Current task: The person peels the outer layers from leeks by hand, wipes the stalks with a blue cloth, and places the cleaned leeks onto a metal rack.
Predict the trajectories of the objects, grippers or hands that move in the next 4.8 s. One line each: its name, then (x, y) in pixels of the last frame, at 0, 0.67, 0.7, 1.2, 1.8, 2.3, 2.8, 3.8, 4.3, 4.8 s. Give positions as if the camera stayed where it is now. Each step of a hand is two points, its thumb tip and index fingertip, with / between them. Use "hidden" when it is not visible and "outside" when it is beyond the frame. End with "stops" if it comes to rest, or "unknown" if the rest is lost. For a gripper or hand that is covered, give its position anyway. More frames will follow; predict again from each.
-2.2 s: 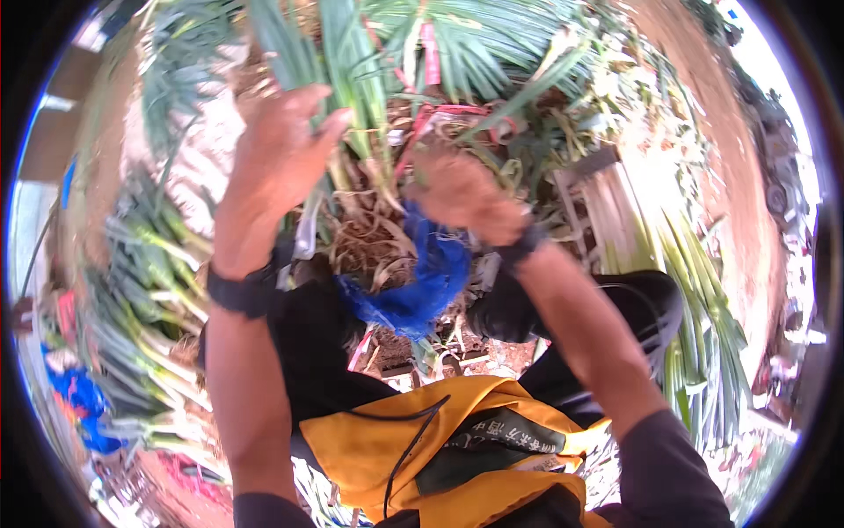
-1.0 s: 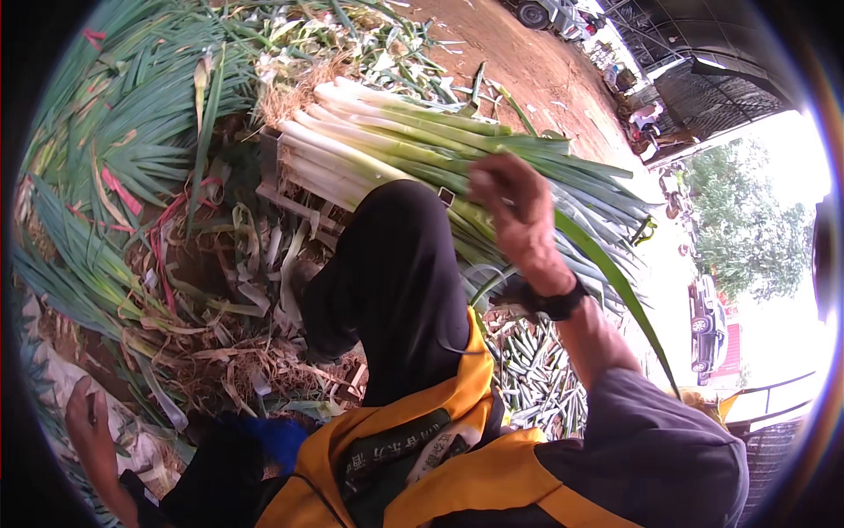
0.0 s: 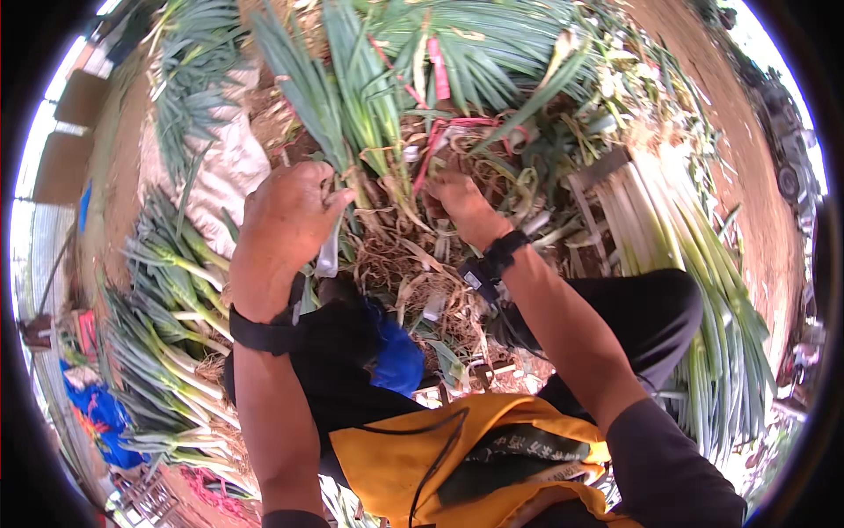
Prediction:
slender leek with short leaves: (380, 139) (363, 162) (364, 158) (299, 171) (286, 175) (252, 177) (260, 166) (239, 187) (200, 213) (208, 268)
left hand: (340, 198)/(319, 178) (324, 213)/(303, 199) (322, 210)/(302, 197) (283, 127)/(306, 141) (229, 127)/(275, 116) (183, 144)/(216, 128) (171, 152)/(229, 121) (168, 176)/(182, 162) (115, 204)/(131, 172) (135, 197)/(159, 185)
right hand: (423, 188)/(426, 197) (405, 247)/(412, 244) (403, 244)/(409, 242) (372, 291)/(375, 278) (357, 256)/(356, 259) (465, 303)/(466, 304) (371, 199)/(364, 195) (384, 305)/(381, 300) (487, 332)/(491, 326) (418, 202)/(421, 194)

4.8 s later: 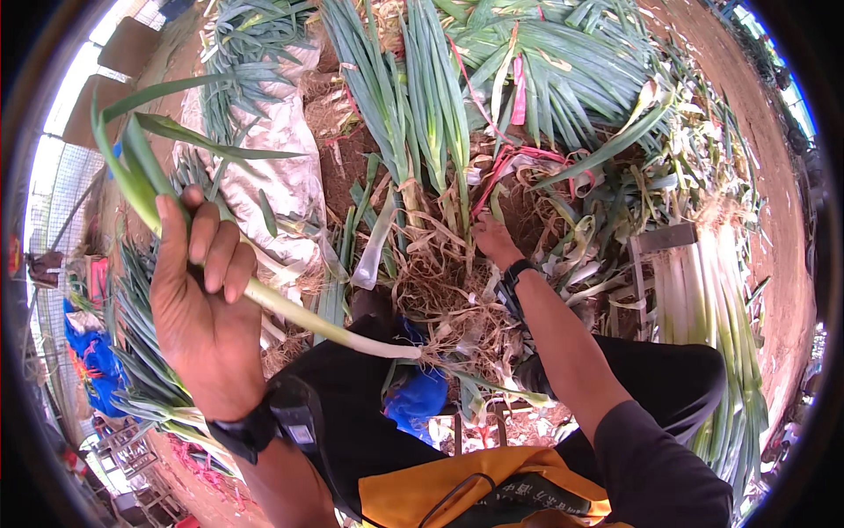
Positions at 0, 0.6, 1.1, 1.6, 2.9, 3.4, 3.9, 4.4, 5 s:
slender leek with short leaves: (244, 284) (274, 254) (343, 293) (339, 310) (270, 311) (262, 320) (240, 307) (235, 300) (281, 311)
long leek with long leaves: (456, 139) (473, 145) (345, 207) (306, 205) (264, 218) (238, 235) (241, 230) (232, 240) (265, 219)
left hand: (159, 208)/(192, 197) (228, 167)/(254, 162) (273, 164)/(361, 154) (318, 177)/(313, 187) (209, 188)/(215, 194) (185, 211)/(190, 211) (152, 202)/(159, 212) (153, 202)/(161, 211) (210, 179)/(217, 182)
right hand: (472, 227)/(475, 219) (485, 250)/(475, 232) (486, 320)/(455, 296) (422, 287)/(416, 269) (558, 334)/(562, 330) (586, 323)/(592, 311) (548, 311)/(555, 290) (528, 297)/(530, 297) (487, 279)/(498, 227)

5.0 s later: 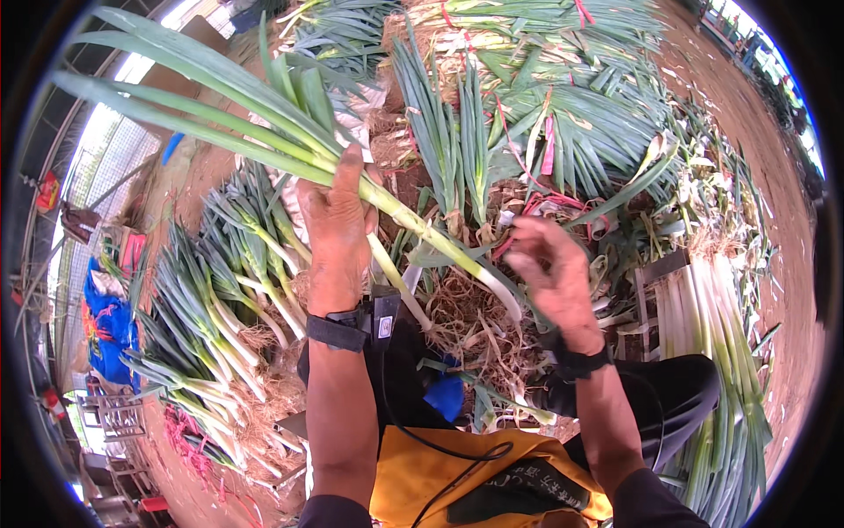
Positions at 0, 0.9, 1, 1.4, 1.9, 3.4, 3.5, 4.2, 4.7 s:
slender leek with short leaves: (374, 247) (419, 268) (423, 270) (423, 271) (424, 274) (422, 270) (424, 270) (434, 264) (437, 263)
long leek with long leaves: (369, 191) (419, 205) (425, 207) (424, 204) (426, 209) (438, 197) stops
left hand: (357, 146)/(352, 153) (430, 167)/(419, 167) (431, 167)/(419, 166) (434, 170)/(429, 179) (437, 172)/(431, 177) (434, 174)/(431, 177) (436, 174)/(433, 177) (447, 171)/(439, 178) (446, 170)/(436, 181)
right hand: (515, 263)/(525, 224) (482, 253)/(486, 238) (473, 265)/(483, 234) (461, 277)/(467, 259) (469, 274)/(477, 257) (494, 278)/(503, 263) (495, 278)/(504, 263) (493, 281)/(483, 254) (499, 278)/(490, 252)

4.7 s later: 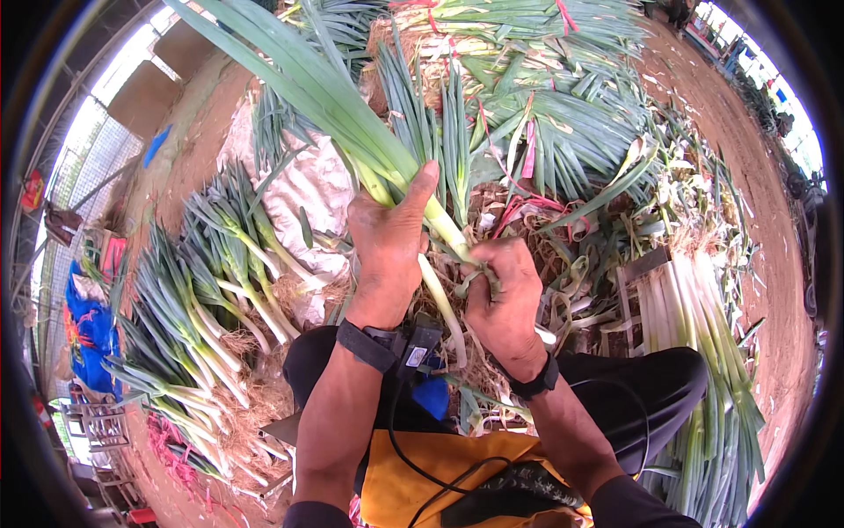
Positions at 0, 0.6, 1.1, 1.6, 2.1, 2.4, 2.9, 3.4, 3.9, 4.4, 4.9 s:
slender leek with short leaves: (422, 261) (428, 272) (401, 261) (343, 232) (326, 242) (367, 249) (386, 261) (391, 263) (398, 269) (397, 258) (411, 260)
long leek with long leaves: (425, 202) (434, 221) (401, 213) (344, 197) (320, 206) (361, 202) (384, 208) (379, 206) (392, 215) (393, 205) (413, 216)
left hand: (431, 169)/(420, 180) (438, 180)/(423, 189) (397, 177)/(388, 178) (312, 143)/(306, 154) (272, 153)/(277, 170) (345, 148)/(347, 159) (383, 162)/(386, 173) (371, 169)/(368, 179) (388, 173)/(388, 180) (385, 159)/(387, 171) (390, 166)/(403, 173)
right hand: (483, 276)/(474, 250) (481, 284)/(469, 266) (471, 306)/(462, 297) (517, 336)/(513, 332) (556, 323)/(557, 312) (478, 263)/(482, 217) (443, 281)/(442, 273) (420, 266)/(423, 245) (450, 289)/(457, 280) (500, 261)/(504, 244) (465, 262)/(436, 289)

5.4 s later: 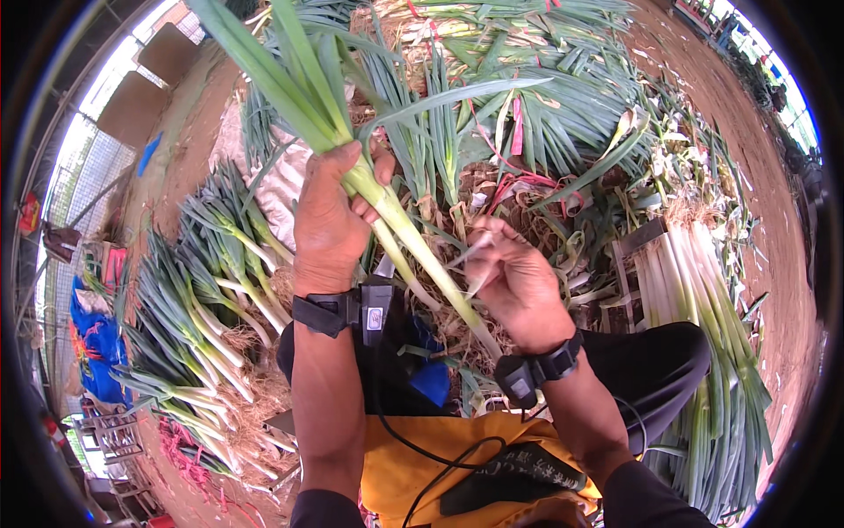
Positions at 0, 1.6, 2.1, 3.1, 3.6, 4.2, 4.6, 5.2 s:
slender leek with short leaves: (381, 231) (300, 210) (356, 209) (348, 184) (453, 176) (193, 363) outside hidden
long leek with long leaves: (382, 198) (292, 185) (352, 175) (356, 170) (456, 165) (185, 353) (251, 525) hidden
left hand: (349, 145)/(374, 148) (239, 142)/(252, 143) (272, 138)/(312, 138) (295, 137)/(305, 155) (452, 147)/(468, 146) (150, 382)/(161, 371) outside (219, 474)/(231, 467)
right hand: (484, 240)/(485, 234) (548, 290)/(562, 265) (458, 290)/(448, 274) (446, 330)/(445, 307) (574, 162)/(545, 156) (514, 234)/(501, 236) (498, 239)/(490, 243) outside

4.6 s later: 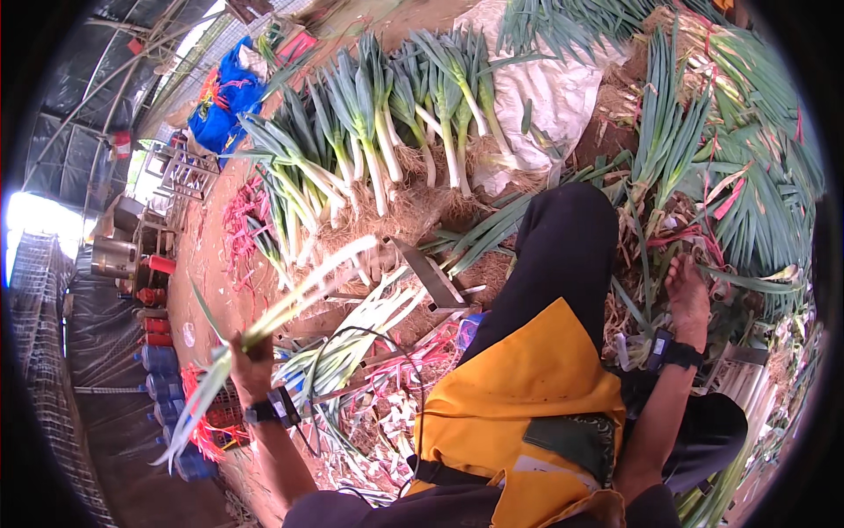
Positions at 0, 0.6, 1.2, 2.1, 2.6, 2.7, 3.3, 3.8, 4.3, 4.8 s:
thick leafy leek: (679, 152) (679, 152) (679, 152) (661, 185) (681, 165) (675, 157) (664, 140) (636, 130) (594, 104) (596, 117)
left hand: (232, 334)/(241, 331) (320, 242)/(336, 245) (633, 59)/(642, 82) (672, 96)/(673, 116) (685, 116)/(679, 129) (689, 111)/(681, 121) (684, 112)/(695, 119) (655, 90)/(664, 105) (610, 55)/(618, 61) (629, 53)/(644, 67)

